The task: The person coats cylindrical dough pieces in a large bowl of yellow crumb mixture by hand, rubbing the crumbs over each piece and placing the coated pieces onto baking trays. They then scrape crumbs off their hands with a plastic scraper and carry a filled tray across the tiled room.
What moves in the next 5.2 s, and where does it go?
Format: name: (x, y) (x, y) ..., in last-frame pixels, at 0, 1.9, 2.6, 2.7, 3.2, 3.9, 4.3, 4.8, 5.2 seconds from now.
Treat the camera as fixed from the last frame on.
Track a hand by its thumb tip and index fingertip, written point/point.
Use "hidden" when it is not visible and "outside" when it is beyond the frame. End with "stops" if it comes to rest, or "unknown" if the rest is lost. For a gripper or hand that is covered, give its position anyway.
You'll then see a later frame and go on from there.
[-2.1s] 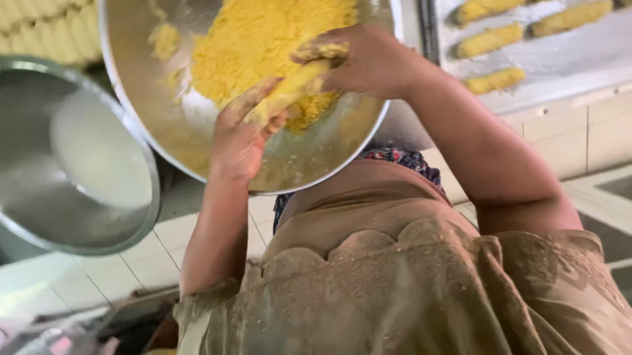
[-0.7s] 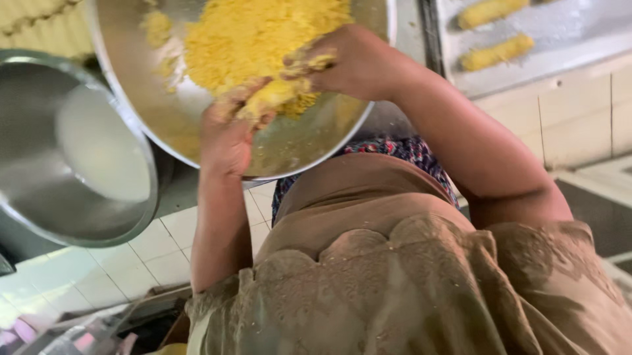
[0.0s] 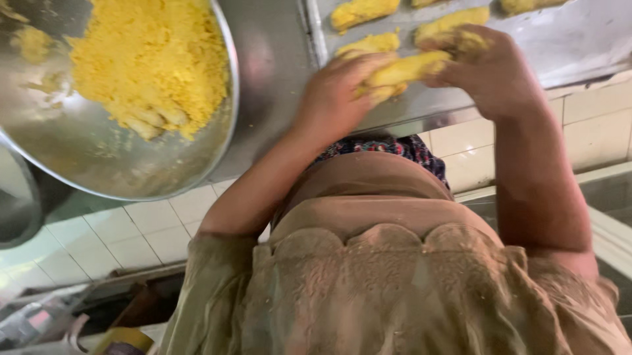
cylindrical dough piece: (407, 69) hidden hidden hidden hidden hidden (498, 45) stops
cylindrical dough piece: hidden (252, 98) (255, 49) (254, 50) (246, 59) (261, 72) (263, 66) (249, 59) (240, 57)
left hand: (384, 91)/(390, 52) (202, 47)/(204, 27) (248, 78)/(233, 50) (249, 78)/(237, 55) (246, 89)/(228, 57) (253, 92)/(246, 72) (249, 78)/(233, 40) (239, 89)/(235, 49) (217, 71)/(225, 48)
right hand: (437, 73)/(432, 46) (266, 93)/(257, 93) (288, 62)/(274, 22) (294, 69)/(270, 26) (258, 69)/(238, 35) (278, 81)/(254, 53) (281, 72)/(264, 46) (271, 63)/(256, 33) (263, 60)/(242, 29)

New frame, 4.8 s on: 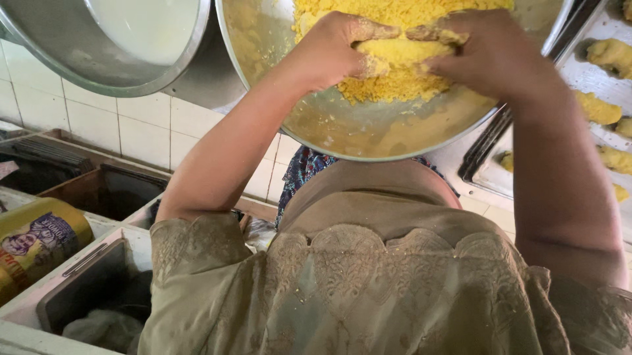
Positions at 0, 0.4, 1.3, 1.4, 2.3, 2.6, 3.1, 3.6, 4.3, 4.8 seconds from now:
cylindrical dough piece: (403, 50) (414, 50) (409, 51) (409, 53) (428, 74) (425, 62) (410, 60) (615, 177) (584, 173) outside
left hand: (373, 69)/(394, 30) (385, 47)/(400, 29) (387, 74)/(408, 29) (389, 78)/(402, 41) (393, 71)/(408, 49) (391, 76)/(403, 40) (377, 74)/(388, 31) (571, 176)/(595, 154) (554, 163)/(560, 157) outside
right hand: (426, 70)/(427, 33) (438, 71)/(437, 29) (438, 74)/(434, 25) (435, 71)/(435, 29) (444, 84)/(453, 54) (437, 83)/(450, 39) (412, 73)/(424, 31) (605, 186)/(625, 169) (579, 182)/(591, 174) outside

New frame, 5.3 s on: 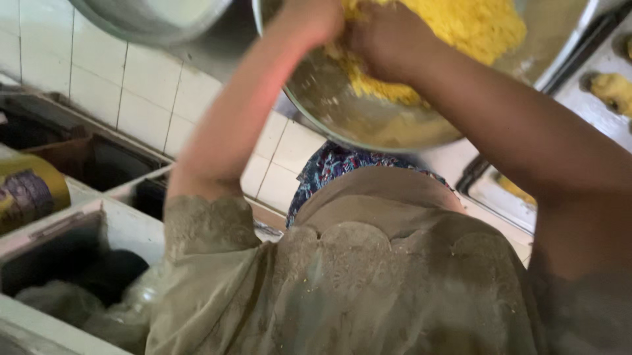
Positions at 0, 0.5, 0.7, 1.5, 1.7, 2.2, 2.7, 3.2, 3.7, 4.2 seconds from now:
cylindrical dough piece: (342, 47) (383, 84) (414, 60) (410, 63) (421, 49) (419, 42) (407, 56) (410, 64) (403, 57) (408, 47)
left hand: (333, 14)/(339, 6) (355, 53)/(374, 15) (378, 86)/(402, 37) (402, 51)/(410, 61) (404, 40)/(416, 48) (403, 52)/(417, 31) (383, 59)/(400, 47) (389, 69)/(402, 43) (386, 53)/(398, 28) (381, 54)/(400, 25)
right hand: (367, 64)/(352, 47) (407, 87)/(392, 72) (422, 83)/(423, 54) (427, 82)/(428, 42) (425, 71)/(432, 37) (438, 55)/(442, 31) (433, 76)/(435, 47) (421, 81)/(424, 61) (406, 78)/(420, 39) (411, 69)/(432, 19)

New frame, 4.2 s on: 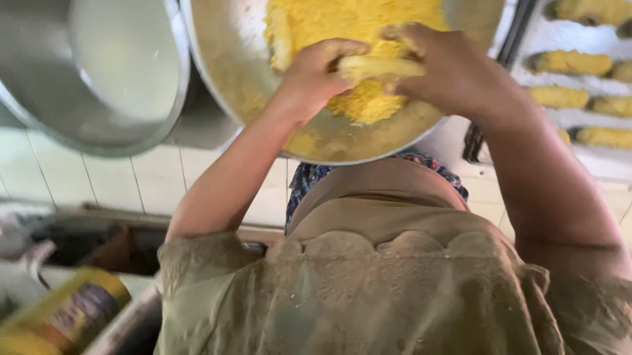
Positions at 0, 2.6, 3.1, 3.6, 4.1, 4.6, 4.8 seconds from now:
cylindrical dough piece: (281, 39) hidden hidden (320, 46) (340, 65) (346, 48) (352, 41)
right hand: (392, 87)/(393, 37) outside unknown

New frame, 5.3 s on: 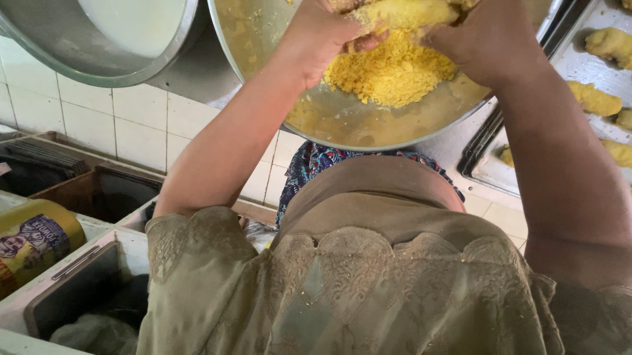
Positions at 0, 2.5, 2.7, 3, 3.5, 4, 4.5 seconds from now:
cylindrical dough piece: (405, 14) (616, 177) outside outside stops
right hand: (429, 38)/(445, 13) (577, 190)/(604, 195) (627, 196)/outside outside (381, 32)/(375, 11) (379, 40)/(372, 18) (388, 41)/(388, 22)

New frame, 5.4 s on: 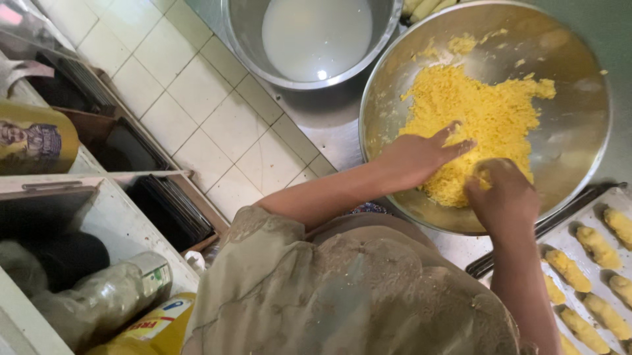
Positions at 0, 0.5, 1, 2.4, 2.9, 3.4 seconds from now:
left hand: (427, 160)/(467, 146) (409, 160)/(434, 142) (414, 159)/(441, 144) unknown
right hand: (477, 177)/(485, 165) (471, 170)/(474, 161) (451, 184)/(454, 175) unknown

